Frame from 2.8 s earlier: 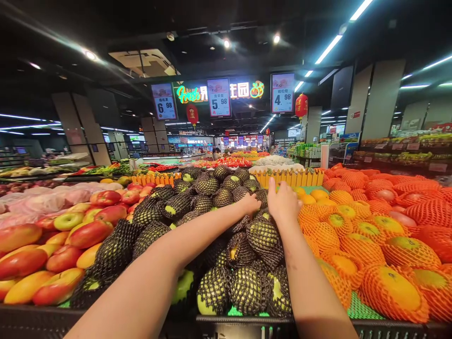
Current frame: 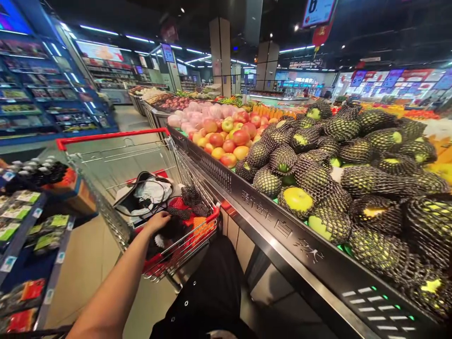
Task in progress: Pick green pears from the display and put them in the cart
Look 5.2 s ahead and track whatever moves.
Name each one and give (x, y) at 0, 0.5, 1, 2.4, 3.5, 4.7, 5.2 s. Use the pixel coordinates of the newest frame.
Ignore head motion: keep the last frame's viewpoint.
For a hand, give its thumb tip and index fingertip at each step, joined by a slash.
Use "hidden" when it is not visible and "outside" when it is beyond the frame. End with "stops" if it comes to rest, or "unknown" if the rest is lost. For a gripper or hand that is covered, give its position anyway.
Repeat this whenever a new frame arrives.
green apple-like fruit: hidden hidden outside (438, 159) (420, 174) outside (417, 148)
black foam net sleeve: (172, 229) (190, 199) (288, 147) (433, 114) (424, 130) outside (436, 146)
left hand: (172, 218)/(172, 217) (191, 214)/(190, 215) (288, 162)/(320, 138) outside/(436, 105) (441, 146)/(445, 158) outside unknown

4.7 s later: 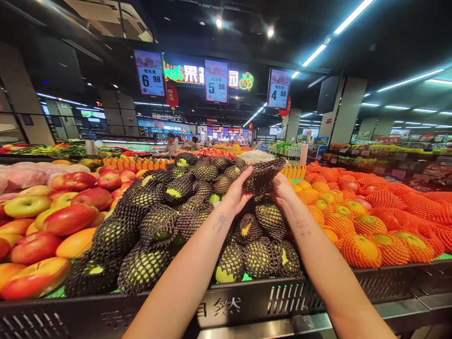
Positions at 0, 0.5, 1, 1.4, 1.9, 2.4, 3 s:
green apple-like fruit: (256, 183) (242, 178) (250, 177) (256, 177) (259, 178) (264, 178) (259, 175)
black foam net sleeve: (263, 176) (247, 175) (252, 174) (259, 175) (260, 176) (265, 176) (260, 174)
right hand: (258, 170)/(257, 171) (254, 176)/(257, 170) (242, 190)/(246, 171) (246, 193)/(246, 175) (273, 159)/(255, 170) (256, 173)/(258, 172) (259, 166)/(257, 169)

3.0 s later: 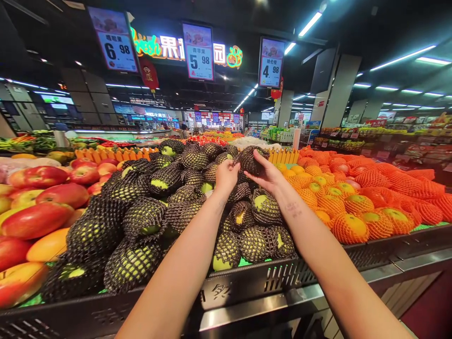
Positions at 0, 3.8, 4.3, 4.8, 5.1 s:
green apple-like fruit: (252, 161) (240, 177) (240, 177) (236, 165) (246, 154)
black foam net sleeve: (253, 159) (241, 176) (241, 176) (235, 163) (246, 152)
black foam net sleeve: hidden hidden (60, 194) (215, 147) (196, 140)
right hand: (252, 151)/(250, 154) (236, 186)/(238, 171) (237, 185)/(238, 168) (239, 164)/(239, 161) (251, 162)/(257, 164)

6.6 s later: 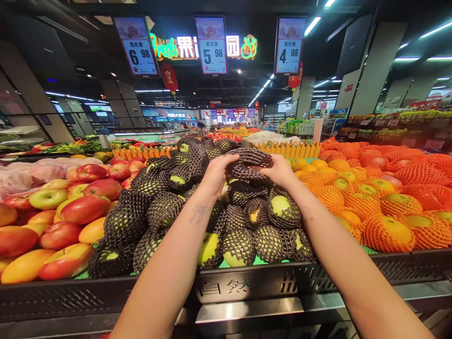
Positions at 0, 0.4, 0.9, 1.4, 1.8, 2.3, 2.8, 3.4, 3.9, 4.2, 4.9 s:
green apple-like fruit: (251, 158) (243, 160) (257, 156) (260, 157) (261, 155) (268, 149) (269, 148) (272, 148) (272, 154) (278, 145) (277, 181)
black foam net sleeve: (251, 156) (244, 159) (257, 155) (261, 156) (262, 154) (269, 148) (270, 148) (272, 147) (272, 153) (279, 143) (277, 181)
green fruit in black net: (242, 193) (242, 193) (242, 193) (245, 190) (240, 180) (188, 126) (181, 150) hidden hidden hidden hidden
green fruit in black net: hidden hidden hidden hidden hidden hidden hidden (236, 146) (236, 166) (240, 187) hidden
left hand: (247, 159)/(243, 161) (240, 157)/(233, 150) (241, 167)/(232, 163) (244, 207)/(242, 182) (243, 195)/(236, 173) (194, 142)/(167, 120) (177, 164)/(176, 148) (233, 161)/(228, 135) (248, 204)/(246, 171) (285, 238)/(285, 203) (283, 217)/(277, 198)
right hand: (248, 169)/(252, 164) (260, 148)/(267, 159) (262, 152)/(270, 157) (266, 149)/(275, 157) (267, 148)/(275, 156) (270, 146)/(277, 155) (271, 146)/(277, 155) (271, 146)/(277, 155) (273, 145)/(276, 153) (276, 144)/(278, 149) unknown

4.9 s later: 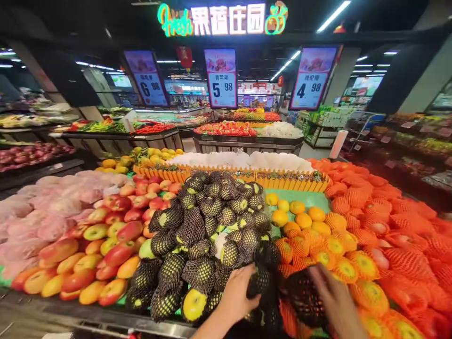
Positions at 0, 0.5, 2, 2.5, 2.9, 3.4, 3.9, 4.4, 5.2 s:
green apple-like fruit: (260, 257) (257, 272) hidden hidden hidden (239, 296) (234, 276) (221, 233) (194, 223)
black foam net sleeve: (259, 256) (257, 272) hidden hidden hidden (238, 302) (233, 280) (221, 233) (194, 223)
black foam net sleeve: (192, 227) (192, 227) (192, 227) (192, 227) (192, 227) (192, 227) (192, 227) (192, 227) (163, 245)
green apple-like fruit: (147, 250) (147, 250) (147, 250) (147, 250) (147, 250) (147, 250) (147, 250) (150, 250) (130, 241)
left hand: (255, 298)/(257, 271) (229, 290)/(236, 266) (119, 240)/(121, 236) (111, 234)/(113, 230) (138, 217)/(141, 215) (155, 224)/(159, 218) (120, 239)/(126, 234) (149, 256)/(157, 238) (123, 245)/(128, 233)

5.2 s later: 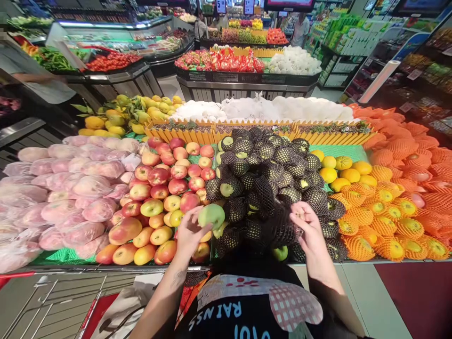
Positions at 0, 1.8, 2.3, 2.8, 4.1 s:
black foam net sleeve: (281, 224) (248, 251) (242, 245) (253, 250) (340, 199)
green apple-like fruit: (211, 217) (241, 253) (238, 246) (255, 251) (340, 194)
left hand: (211, 222)/(204, 209) (242, 265)/(252, 238) unknown
right hand: (289, 214)/(293, 210) (241, 239)/(246, 243) (256, 235)/(248, 223) (247, 277)/(249, 228) (333, 196)/(336, 181)

